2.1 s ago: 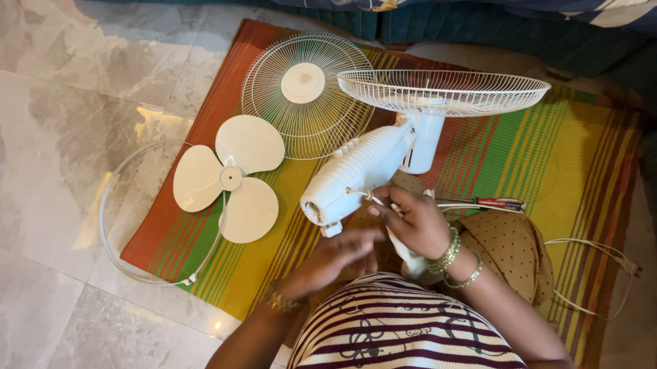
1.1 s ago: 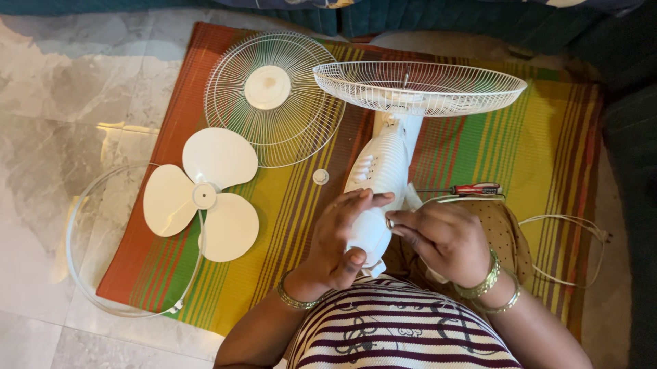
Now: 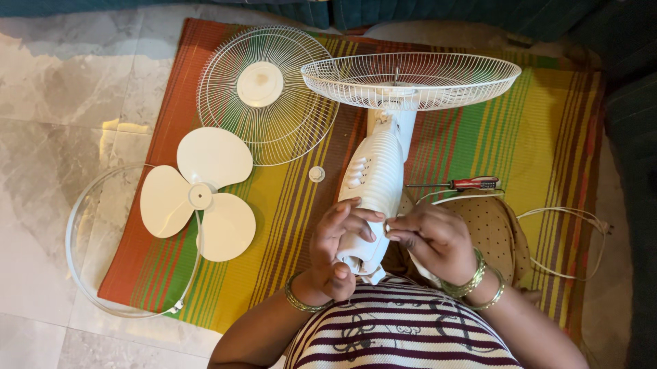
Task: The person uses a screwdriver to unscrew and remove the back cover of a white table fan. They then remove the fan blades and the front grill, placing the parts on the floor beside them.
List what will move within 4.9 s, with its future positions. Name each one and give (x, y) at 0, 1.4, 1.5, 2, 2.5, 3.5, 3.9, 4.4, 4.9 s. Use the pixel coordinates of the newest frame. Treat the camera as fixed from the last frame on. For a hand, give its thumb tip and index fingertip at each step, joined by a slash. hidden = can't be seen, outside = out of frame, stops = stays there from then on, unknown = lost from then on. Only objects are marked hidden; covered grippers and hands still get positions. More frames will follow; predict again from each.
stained white cleaning cloth: (419, 246) (420, 219) (420, 208) (426, 202) (423, 226) (435, 262) (432, 216) (444, 239) (441, 232)
left hand: (343, 269)/(347, 203) (332, 256)/(347, 208) (334, 257)/(350, 208) (341, 261)/(360, 217) (344, 258)/(361, 208) (358, 264)/(373, 217) (343, 259)/(360, 213) (336, 256)/(351, 211) (320, 255)/(329, 208)
right hand: (393, 238)/(397, 228) (396, 236)/(393, 226) (396, 235)/(393, 224) (406, 246)/(393, 235) (406, 240)/(396, 235) (396, 243)/(402, 234) (396, 248)/(394, 231) (437, 214)/(435, 204) (454, 201)/(457, 191)

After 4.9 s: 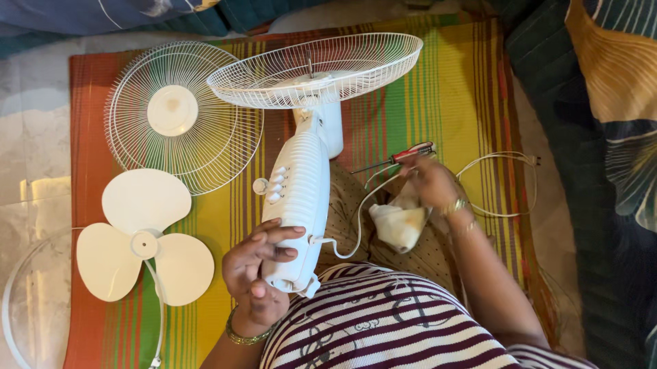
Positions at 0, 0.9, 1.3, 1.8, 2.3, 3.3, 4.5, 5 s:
white table fan body with rear grill: (305, 166) (294, 181) (292, 179) (296, 180) (297, 184) (297, 184) (299, 178) (299, 178)
screwdriver with stars-and-stripes handle: (398, 158) (421, 136) (451, 151) (505, 214) (437, 253) (475, 233) (442, 218) (452, 185)
left hand: (259, 289)/(259, 235) (282, 280)/(298, 246) (295, 261)/(306, 237) (301, 252)/(310, 233) (326, 253)/(305, 201) (315, 251)/(320, 228) (294, 258)/(302, 233) (284, 256)/(291, 234)
right hand: (403, 178)/(403, 167) (415, 133)/(419, 124) (445, 155)/(498, 113) (532, 188)/(506, 206) (468, 217)/(430, 230) (587, 222)/(528, 203) (536, 234)/(467, 220) (531, 164)/(484, 167)

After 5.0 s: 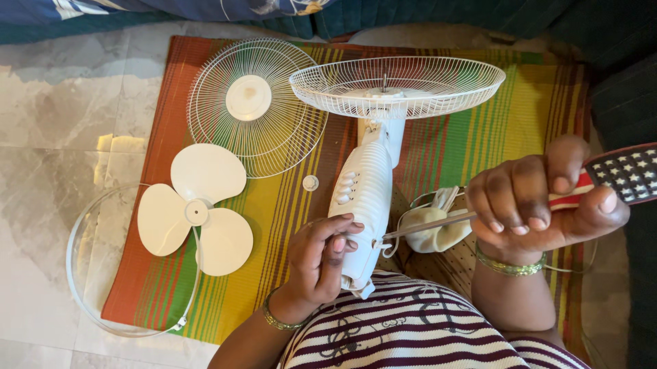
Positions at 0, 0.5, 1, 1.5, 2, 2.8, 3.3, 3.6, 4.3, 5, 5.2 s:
white table fan body with rear grill: (369, 170) (370, 170) (369, 170) (370, 170) (372, 170) (369, 169) (368, 171) (366, 172) (362, 185) (365, 188) (369, 187)
screwdriver with stars-and-stripes handle: (534, 200) (536, 220) (538, 257) (541, 278) (542, 278) (538, 287) (483, 295) (521, 293) (553, 271) (537, 302) (558, 284)
left hand: (340, 238)/(349, 220) (344, 242)/(353, 222) (343, 243)/(351, 220) (343, 244)/(351, 220) (344, 241)/(351, 219) (338, 249)/(349, 227) (345, 248)/(353, 232) (353, 251)/(364, 236) (341, 248)/(352, 224) (341, 246)/(351, 225) (348, 243)/(358, 221)
right hand: (614, 198)/(561, 193) (642, 227)/(577, 214) (636, 293)/(575, 263) (648, 333)/(589, 286) (643, 331)/(586, 289) (603, 327)/(594, 304) (563, 344)/(565, 345) (562, 344)/(536, 320) (604, 282)/(579, 275) (573, 327)/(545, 307) (596, 296)/(571, 291)

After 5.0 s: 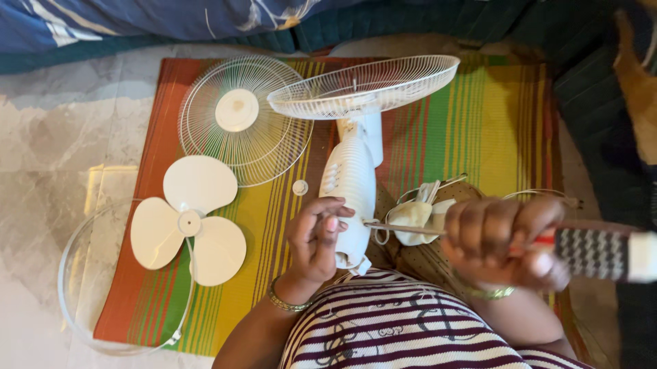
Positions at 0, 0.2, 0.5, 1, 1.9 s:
white table fan body with rear grill: (351, 164) (355, 163) (364, 154) (376, 152) (363, 152)
screwdriver with stars-and-stripes handle: (513, 242) (533, 227) (517, 145) (466, 160) hidden
stained white cleaning cloth: (419, 220) (419, 220) (419, 220) (419, 220) (427, 171)
left hand: (332, 218)/(342, 202) (340, 216)/(348, 198) (373, 243)/(366, 205) (377, 255)/(366, 190) (330, 192)/(344, 144)
right hand: (547, 258)/(521, 246) (568, 233)/(545, 231) (500, 152)/(525, 141) (466, 165)/(477, 157) (450, 164)/(454, 171)

